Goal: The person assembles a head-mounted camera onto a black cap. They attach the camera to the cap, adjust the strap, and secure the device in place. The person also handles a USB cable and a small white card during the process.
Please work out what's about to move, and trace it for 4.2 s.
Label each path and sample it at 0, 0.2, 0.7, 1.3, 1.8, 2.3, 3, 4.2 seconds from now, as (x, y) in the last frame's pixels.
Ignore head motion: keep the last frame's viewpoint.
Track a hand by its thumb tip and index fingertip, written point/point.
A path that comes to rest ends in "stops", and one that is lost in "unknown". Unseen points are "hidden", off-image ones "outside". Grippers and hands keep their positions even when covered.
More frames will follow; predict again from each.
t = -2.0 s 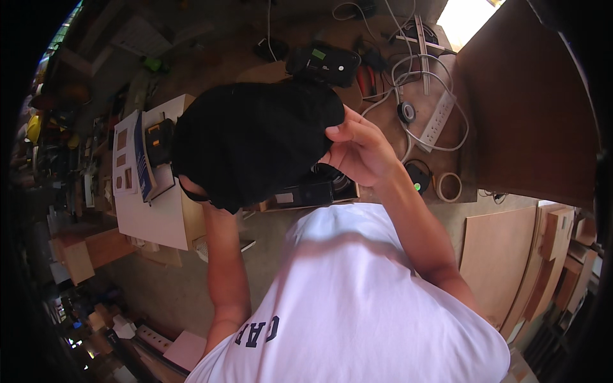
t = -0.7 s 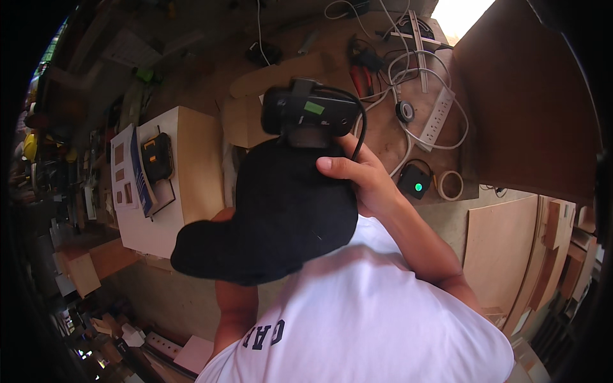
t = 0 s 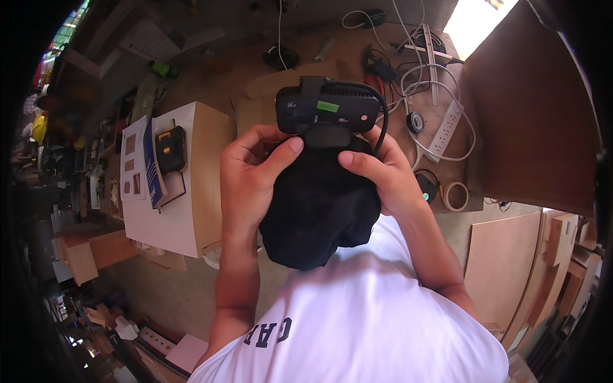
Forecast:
black cap with mounted camera: (321, 187) (323, 187) (324, 181) (322, 204) (318, 199) (320, 202) (327, 216) (313, 218)
left hand: (295, 142)/(292, 135) (298, 144)/(296, 135) (291, 145)/(289, 140) (284, 167)/(300, 151) (291, 149)/(305, 132) (291, 147)/(269, 117) (283, 161)/(272, 115) (257, 191)/(263, 184)
right hand: (342, 157)/(331, 125) (340, 161)/(332, 129) (329, 173)/(330, 132) (352, 174)/(322, 141) (345, 167)/(315, 146) (336, 167)/(315, 156) (342, 157)/(313, 166) (318, 160)/(292, 179)

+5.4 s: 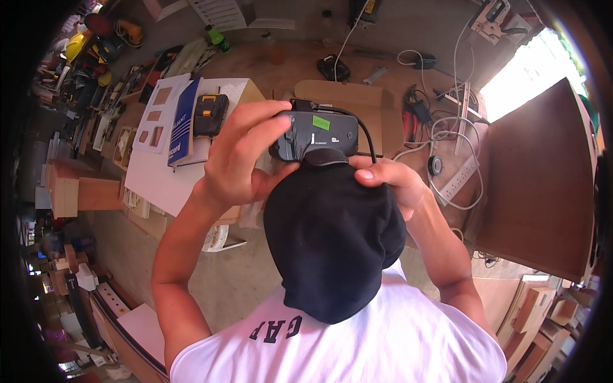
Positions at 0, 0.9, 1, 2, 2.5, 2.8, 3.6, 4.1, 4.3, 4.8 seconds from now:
black cap with mounted camera: (331, 222) (355, 231) (355, 231) (362, 220) (361, 217) (360, 217) (395, 153) (378, 153) (392, 163) (382, 167)
left hand: (304, 159)/(287, 118) (316, 169)/(321, 152) (316, 168)/(321, 151) (326, 161)/(329, 129) (325, 169)/(337, 145) (324, 167)/(334, 143) (336, 153)/(325, 139) (333, 160)/(325, 169) (345, 174)/(339, 183) (338, 185)/(330, 188)
right hand: (362, 171)/(317, 173) (371, 170)/(329, 180) (371, 169)/(330, 178) (367, 162)/(335, 172) (369, 158)/(343, 165) (372, 158)/(347, 166) (371, 172)/(361, 209) (425, 210)/(427, 204) (363, 190)/(360, 180) (351, 192)/(353, 186)

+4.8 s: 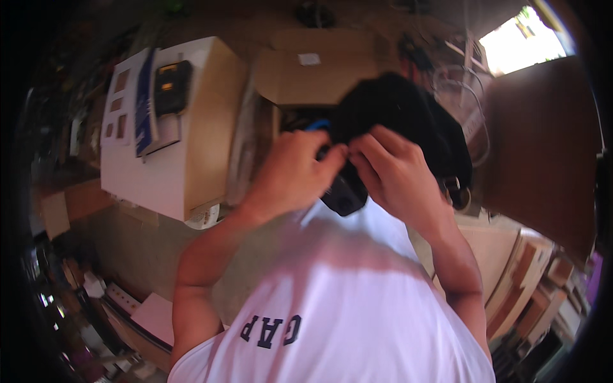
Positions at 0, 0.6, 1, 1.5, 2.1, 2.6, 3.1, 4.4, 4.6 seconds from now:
black cap with mounted camera: (393, 124) (388, 145) (389, 155) (391, 155) (375, 148) (369, 149) (377, 157) (408, 145) (402, 135)
left hand: (339, 148)/(328, 152) (332, 180)/(329, 170) (344, 187)/(341, 181) (355, 187)/(346, 184) (346, 182)/(342, 183) (334, 189)/(328, 189) (327, 192)/(324, 190) (344, 196)/(340, 179) (340, 184)/(333, 171)
right hand: (357, 157)/(360, 151) (350, 187)/(352, 180) (356, 192)/(358, 184) (361, 190)/(364, 187) (357, 185)/(354, 185) (342, 194)/(343, 191) (340, 200)/(341, 197) (362, 188)/(362, 179) (358, 179)/(358, 172)

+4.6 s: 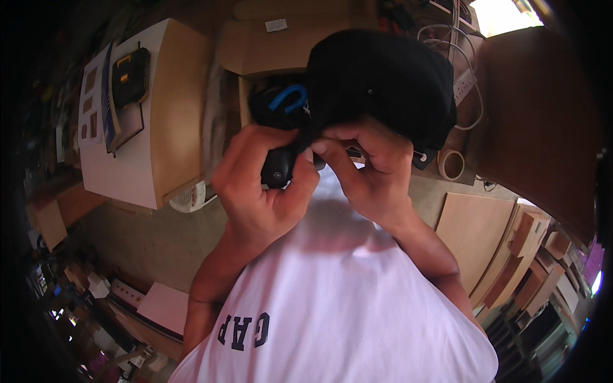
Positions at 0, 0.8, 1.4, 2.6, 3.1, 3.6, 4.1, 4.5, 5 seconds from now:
black cap with mounted camera: (372, 91) (355, 94) (335, 98) (354, 103) (348, 86) (342, 84) (328, 68) (329, 55) (279, 29)
left hand: (300, 154)/(289, 140) (290, 145)/(283, 145) (272, 143)/(276, 133) (302, 157)/(295, 146) (306, 142)/(295, 138) (294, 128)/(287, 127) (285, 124)/(273, 114) (279, 98)/(270, 92) (247, 75)/(244, 82)
right hand: (322, 146)/(321, 138) (310, 150)/(315, 142) (303, 164)/(301, 143) (317, 159)/(316, 153) (317, 138)/(316, 133) (311, 131)/(305, 121) (299, 115)/(298, 120) (289, 98)/(290, 93) (211, 70)/(218, 72)

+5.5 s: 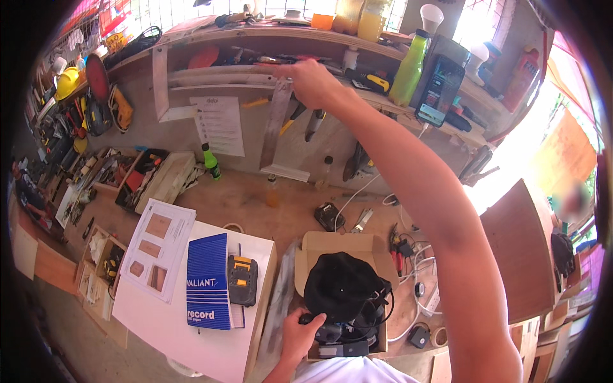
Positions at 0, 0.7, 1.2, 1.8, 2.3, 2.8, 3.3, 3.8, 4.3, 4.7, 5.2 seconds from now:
black cap with mounted camera: (340, 287) (345, 280) (386, 299) (386, 301) (385, 302) (386, 306) (387, 302) (394, 305) (400, 304) (393, 305) (394, 306)
metal scissors: (272, 62) (393, 302) (387, 336) (382, 336) (379, 336) (380, 336) (379, 336) (378, 339) (383, 336) (393, 342) (380, 336)
left hand: (321, 314)/(314, 318) (324, 313)/(320, 304) (352, 330)/(341, 325) (352, 332)/(341, 331) (352, 333)/(341, 331) (353, 335)/(341, 332) (352, 334)/(344, 329) (349, 331)/(349, 324) (358, 329)/(356, 325) (350, 331)/(349, 324) (355, 332)/(354, 328)
right hand: (293, 83)/(281, 77) (415, 295)/(412, 285) (395, 344)/(392, 335) (388, 346)/(387, 335) (389, 349)/(385, 336) (392, 350)/(390, 336) (385, 344)/(382, 334) (379, 349)/(370, 348) (382, 341)/(379, 337) (387, 348)/(381, 340) (381, 344)/(385, 341)

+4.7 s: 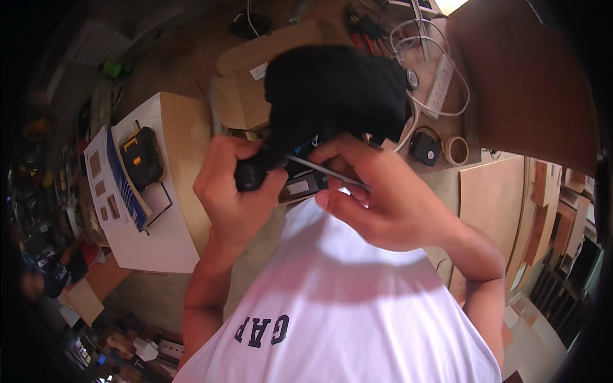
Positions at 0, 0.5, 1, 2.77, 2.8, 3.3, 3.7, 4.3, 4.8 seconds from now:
black cap with mounted camera: (330, 98) (330, 98) (332, 96) (314, 87) (314, 86) (309, 87) (314, 84) (326, 88) (327, 82)
metal scissors: (330, 172) (305, 163) (295, 165) (289, 149) (288, 148) (283, 142) (295, 151) (280, 161) (279, 160)
left hand: (270, 160)/(253, 152) (274, 162)/(261, 156) (266, 164)/(248, 160) (260, 149)/(237, 151) (260, 148)/(238, 150) (255, 140)/(237, 139) (249, 146)/(226, 146) (250, 157)/(225, 164) (248, 157)/(223, 163)
right hand: (327, 183)/(312, 168) (325, 174)/(325, 169) (312, 169)/(308, 173) (336, 169)/(306, 144) (333, 169)/(305, 144) (307, 157)/(287, 138) (340, 169)/(314, 142) (344, 193)/(300, 154) (348, 201)/(301, 152)

